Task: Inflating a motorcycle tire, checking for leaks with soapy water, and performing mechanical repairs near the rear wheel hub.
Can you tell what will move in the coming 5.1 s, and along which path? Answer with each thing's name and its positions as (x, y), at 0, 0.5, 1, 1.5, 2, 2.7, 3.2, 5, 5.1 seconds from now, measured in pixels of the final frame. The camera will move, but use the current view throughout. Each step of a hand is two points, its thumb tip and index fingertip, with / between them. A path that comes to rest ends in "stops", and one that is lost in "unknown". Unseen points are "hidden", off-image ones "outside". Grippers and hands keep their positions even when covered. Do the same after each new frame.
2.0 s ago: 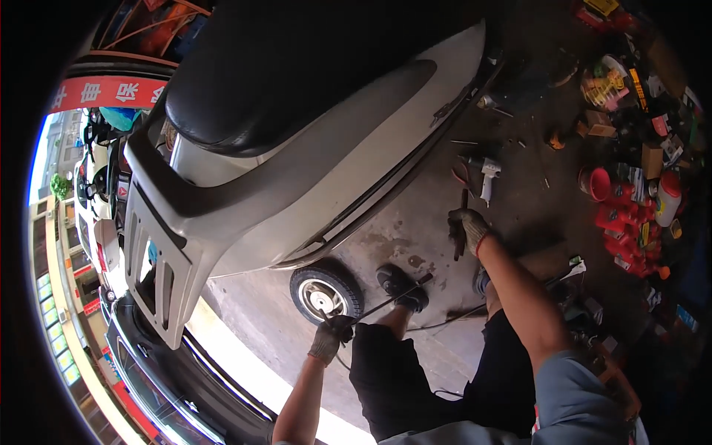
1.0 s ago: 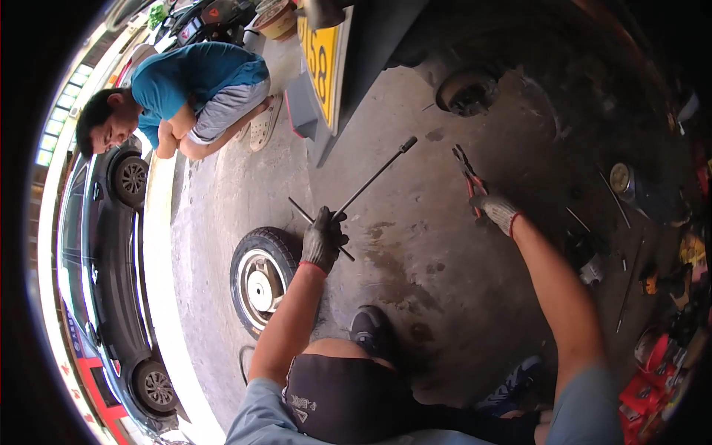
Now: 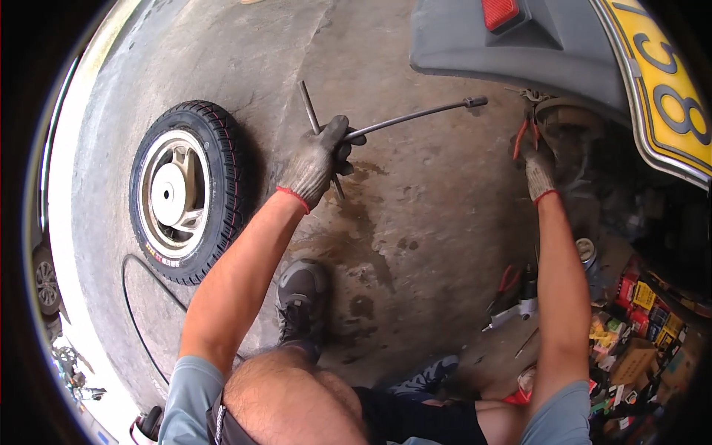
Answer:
T-handle socket wrench: (395, 120) (415, 90) (392, 84) (389, 78) (387, 64) (391, 67) (384, 179) (406, 210) (406, 210)
orange-handled pliers: (527, 127) (528, 130) (528, 131) (528, 132) (529, 133) (529, 133) (528, 131) (514, 117) (512, 115)
left hand: (345, 117)/(359, 142) (364, 76)/(377, 104) (358, 64)/(364, 93) (370, 56)/(374, 82) (381, 64)/(382, 61) (382, 65)/(386, 68) (353, 144)/(344, 138) (495, 72)/(490, 76) (493, 70)/(491, 72)
right hand: (520, 138)/(522, 130) (518, 144)/(522, 132) (522, 145)/(521, 135) (522, 147)/(526, 129) (523, 154)/(525, 133) (524, 151)/(521, 134) (525, 135)/(519, 131) (503, 136)/(506, 130) (502, 134)/(504, 131)

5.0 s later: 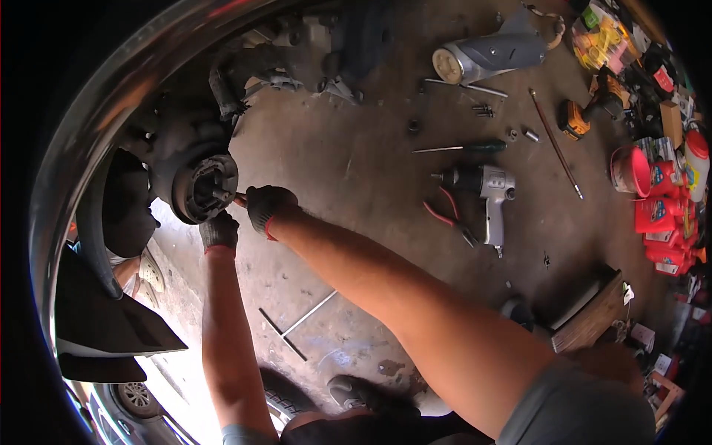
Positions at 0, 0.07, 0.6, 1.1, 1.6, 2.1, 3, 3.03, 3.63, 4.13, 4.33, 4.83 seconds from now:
orange-handled pliers: (241, 200) (240, 201) (305, 218) (563, 320) outside outside hidden hidden hidden hidden hidden hidden
left hand: (215, 198)/(220, 200) (213, 199)/(217, 198) (220, 213)/(226, 213) (396, 371)/(398, 360) outside outside unknown
right hand: (257, 216)/(258, 202) (257, 214)/(260, 204) (318, 225)/(327, 229) (568, 355)/(559, 338) unknown

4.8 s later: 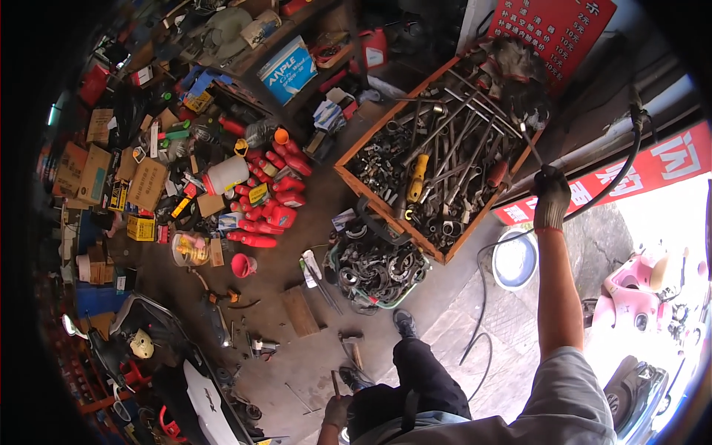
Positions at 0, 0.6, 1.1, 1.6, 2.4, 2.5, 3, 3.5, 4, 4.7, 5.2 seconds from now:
orange-handled pliers: (336, 387) (332, 368) (331, 380) (336, 373) (282, 412) (281, 418) (261, 420) (260, 400) (258, 385) (257, 398) (258, 401)
small open-end wrench: (534, 150) (519, 160) (498, 117) (502, 128) (293, 401) (288, 412) outside (283, 434) (281, 408) (271, 412) (268, 412)
left hand: (351, 398)/(347, 404) (346, 379)/(345, 380) (346, 389)/(344, 392) (348, 381)/(348, 382) (287, 417)/(293, 409) (282, 426)/(288, 421) outside/(268, 440) (281, 433)/(283, 429) (281, 407)/(282, 404) (272, 411)/(271, 409) (269, 411)/(268, 409)
right hand: (544, 175)/(541, 168) (529, 187)/(527, 177) (476, 149)/(473, 141) (452, 155)/(451, 145) (304, 408)/(300, 406) (288, 411)/(291, 410) (259, 421)/(262, 421) (265, 401)/(267, 400) (259, 382)/(262, 382) (261, 398)/(259, 395) (261, 401)/(259, 400)

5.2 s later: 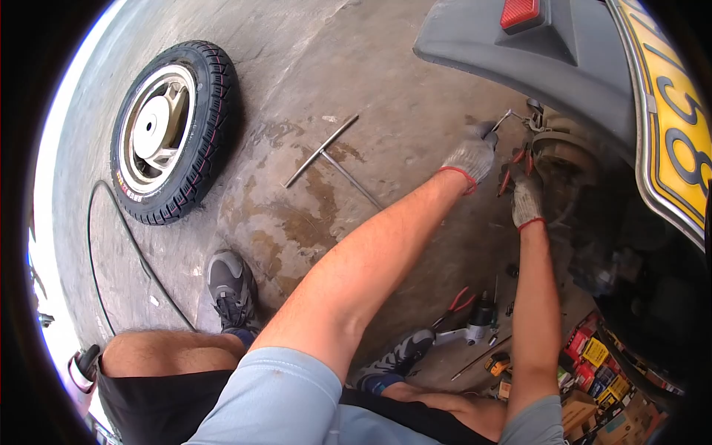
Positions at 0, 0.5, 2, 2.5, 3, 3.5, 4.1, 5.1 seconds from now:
small open-end wrench: (500, 122) (509, 133) (512, 129) (510, 131) (509, 126) (510, 127) (514, 130) (508, 110)
left hand: (494, 135)/(494, 130) (501, 146)/(501, 135) (504, 142)/(507, 131) (503, 144)/(507, 128) (494, 136)/(504, 120) (496, 137)/(507, 125) (509, 140)/(511, 131) (508, 119)/(503, 115)

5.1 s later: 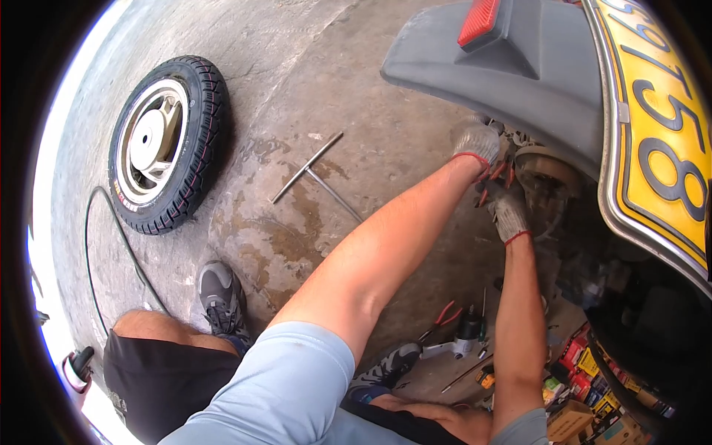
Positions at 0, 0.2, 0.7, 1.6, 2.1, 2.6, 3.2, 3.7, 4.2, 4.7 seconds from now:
small open-end wrench: (494, 125) (494, 125) (484, 151) (498, 140) (500, 141) (497, 136) (499, 139) (504, 143) (498, 140) hidden
left hand: (493, 133)/(489, 130) (492, 139)/(490, 136) (481, 150)/(479, 156) (490, 147)/(489, 146) (493, 155)/(493, 154) (502, 156)/(498, 154) (494, 151)/(489, 155) (502, 154)/(508, 165) (495, 147)/(494, 143) (495, 145)/(497, 141)

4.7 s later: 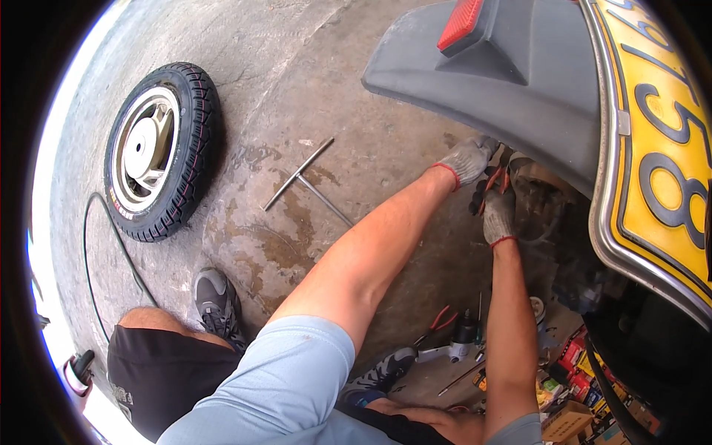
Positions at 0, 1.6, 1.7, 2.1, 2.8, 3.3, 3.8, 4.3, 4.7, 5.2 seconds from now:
left hand: (489, 148)/(491, 144) (488, 151)/(490, 141) (490, 156)/(491, 147) (495, 174)/(493, 166) (489, 148)/(490, 146) (500, 169)/(499, 165) (491, 150)/(493, 149) (486, 145)/(486, 151) (487, 150)/(490, 151) (487, 147)/(489, 144)

